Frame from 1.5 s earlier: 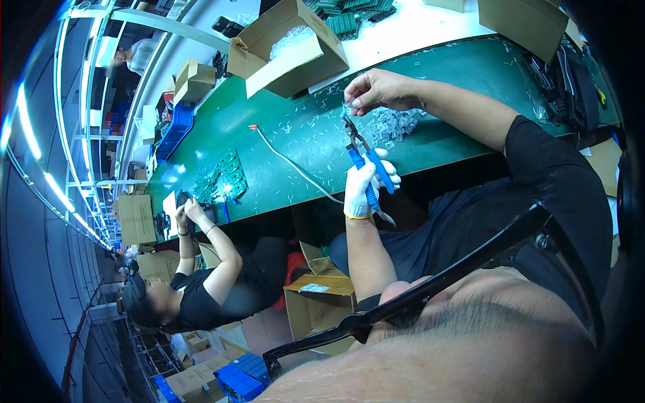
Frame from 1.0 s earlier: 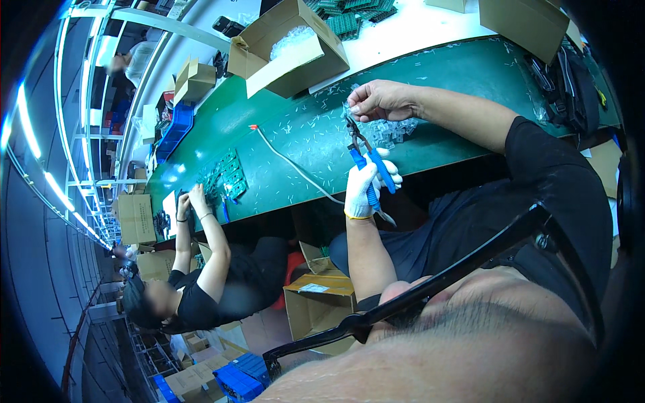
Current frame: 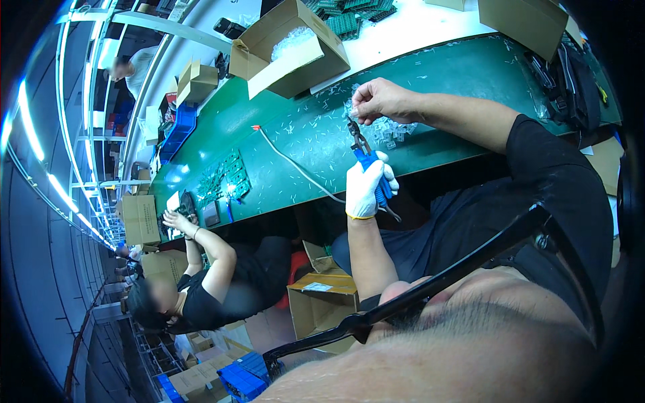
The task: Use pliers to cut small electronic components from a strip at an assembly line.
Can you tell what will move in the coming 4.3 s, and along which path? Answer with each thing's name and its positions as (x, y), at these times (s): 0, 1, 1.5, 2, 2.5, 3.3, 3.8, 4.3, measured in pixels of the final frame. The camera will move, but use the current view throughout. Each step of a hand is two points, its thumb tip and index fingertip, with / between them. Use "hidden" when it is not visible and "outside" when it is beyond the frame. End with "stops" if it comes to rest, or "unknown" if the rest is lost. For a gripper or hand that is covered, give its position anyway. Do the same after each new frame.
left hand: (376, 162)/(382, 156) (367, 158)/(378, 149) (369, 159)/(379, 150) (368, 160)/(379, 150) (367, 160)/(379, 151) (376, 165)/(385, 154) (369, 162)/(375, 154) (363, 159)/(373, 151)
right hand: (352, 112)/(355, 111) (371, 93)/(368, 90) (371, 101)/(370, 96) (373, 97)/(368, 95) (374, 94)/(366, 92) (359, 117)/(348, 104) (359, 114)/(350, 102) (373, 104)/(363, 97)

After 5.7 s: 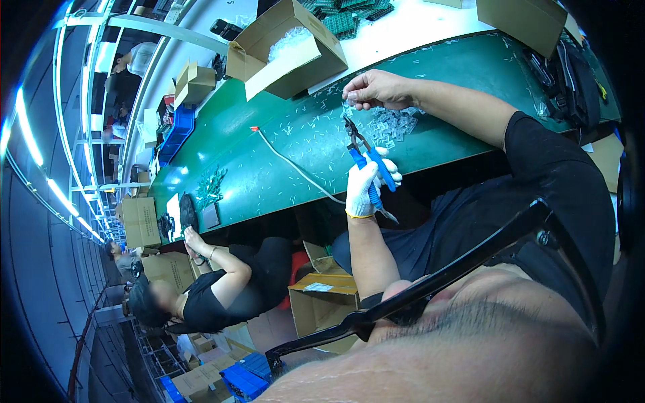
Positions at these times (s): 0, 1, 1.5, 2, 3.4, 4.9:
blue-handled cutting pliers: (366, 152) (367, 155) (361, 157) (368, 155) (331, 166) (377, 162)
left hand: (368, 160)/(382, 152) (373, 164)/(384, 151) (372, 164)/(377, 157) (377, 166)/(384, 153) (322, 168)/(340, 149) (382, 172)/(392, 158)
right hand: (348, 97)/(345, 99) (351, 114)/(342, 98) (354, 114)/(342, 94) (355, 115)/(342, 94) (353, 113)/(343, 110) (366, 120)/(363, 115)

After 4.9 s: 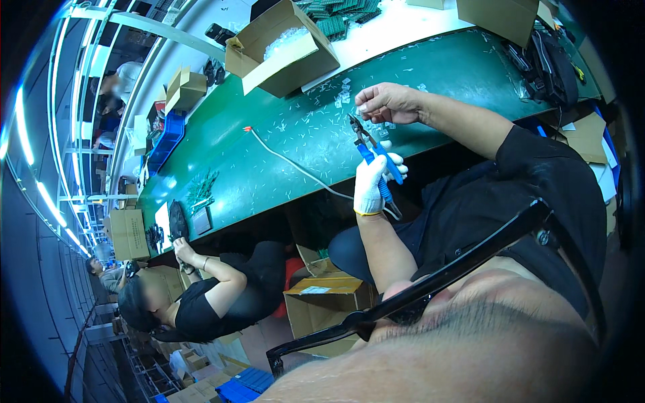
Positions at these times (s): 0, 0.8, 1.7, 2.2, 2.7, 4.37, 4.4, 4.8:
blue-handled cutting pliers: (373, 149) (375, 153) (339, 156) (341, 155) (343, 155) (359, 146) (360, 146) (354, 148)
left hand: (378, 156)/(386, 145) (387, 158)/(391, 150) (333, 158)/(352, 142) (336, 157)/(355, 142) (339, 158)/(357, 141) (362, 149)/(373, 141) (364, 149)/(374, 141) (364, 153)/(370, 145)
right hand: (361, 109)/(358, 105) (361, 114)/(358, 110) (356, 91)/(348, 90) (349, 95)/(338, 95) (343, 103)/(343, 99) (334, 115)/(336, 114) stops

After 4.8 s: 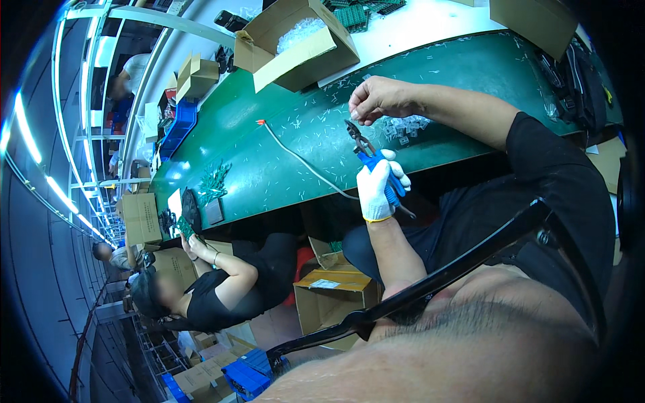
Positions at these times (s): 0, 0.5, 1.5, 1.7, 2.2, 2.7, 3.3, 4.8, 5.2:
blue-handled cutting pliers: (371, 156) (352, 161) (372, 146) (374, 145) (374, 146) (371, 146) (374, 148) (368, 142) (371, 141)
left hand: (382, 162)/(389, 153) (347, 167)/(368, 149) (370, 150)/(388, 137) (374, 146)/(390, 136) (375, 145)/(389, 138) (378, 149)/(387, 141) (384, 149)/(390, 143) (371, 143)/(384, 135) (379, 147)/(389, 137)
right hand: (353, 117)/(356, 115) (381, 115)/(375, 108) (356, 107)/(343, 94) (355, 108)/(341, 94) (352, 112)/(343, 97) (354, 112)/(346, 98) (353, 110)/(346, 95) (367, 84)/(364, 79) (351, 103)/(352, 99)

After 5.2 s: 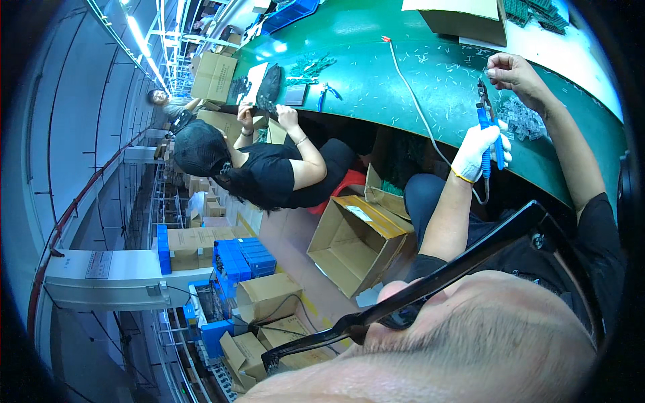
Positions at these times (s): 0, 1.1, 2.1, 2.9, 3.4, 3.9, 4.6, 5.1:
left hand: (493, 125)/(503, 125) (495, 131)/(500, 130) (478, 118)/(492, 118) (490, 125)/(503, 128) (495, 133)/(504, 131) (502, 135)/(506, 136) (482, 126)/(494, 123) (483, 126)/(495, 123)
right hand: (489, 74)/(490, 71) (487, 81)/(490, 81) (517, 73)/(510, 66) (492, 77)/(490, 76) (492, 82)/(490, 71) (497, 82)/(494, 71) (526, 91)/(521, 80) (517, 88)/(511, 83)

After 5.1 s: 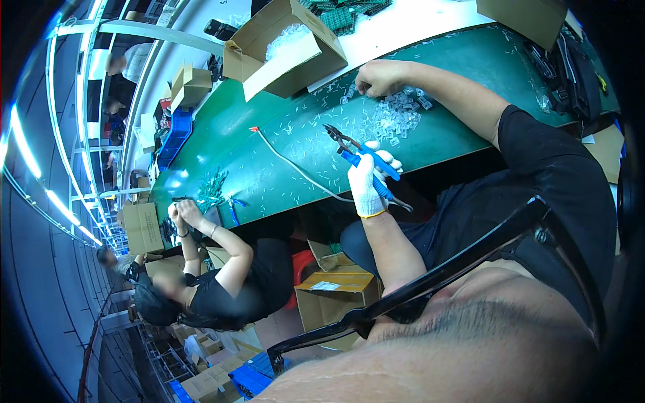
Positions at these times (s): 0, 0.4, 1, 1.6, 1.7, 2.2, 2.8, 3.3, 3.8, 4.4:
blue-handled cutting pliers: (358, 152) (362, 150) (371, 150) (367, 153) (361, 153) (347, 156) (360, 150) (363, 149) (363, 157) (347, 157)
small clear plastic component: hidden hidden hidden hidden hidden hidden (345, 96) (335, 115) (339, 119) hidden
left hand: (362, 156)/(372, 143) (363, 152)/(378, 142) (377, 154)/(385, 143) (377, 147)/(383, 147) (370, 147)/(376, 145) (350, 156)/(359, 145) (363, 151)/(374, 141) (366, 152)/(379, 142) (376, 159)/(380, 153) (346, 159)/(361, 146)
right hand: (374, 93)/(367, 94) (350, 110)/(346, 105) (349, 118)/(348, 114) (353, 114)/(351, 108) (359, 113)/(355, 106) (362, 94)/(355, 89) (350, 100)/(343, 95) (335, 111)/(335, 113) (341, 116)/(341, 117) (363, 106)/(358, 102)

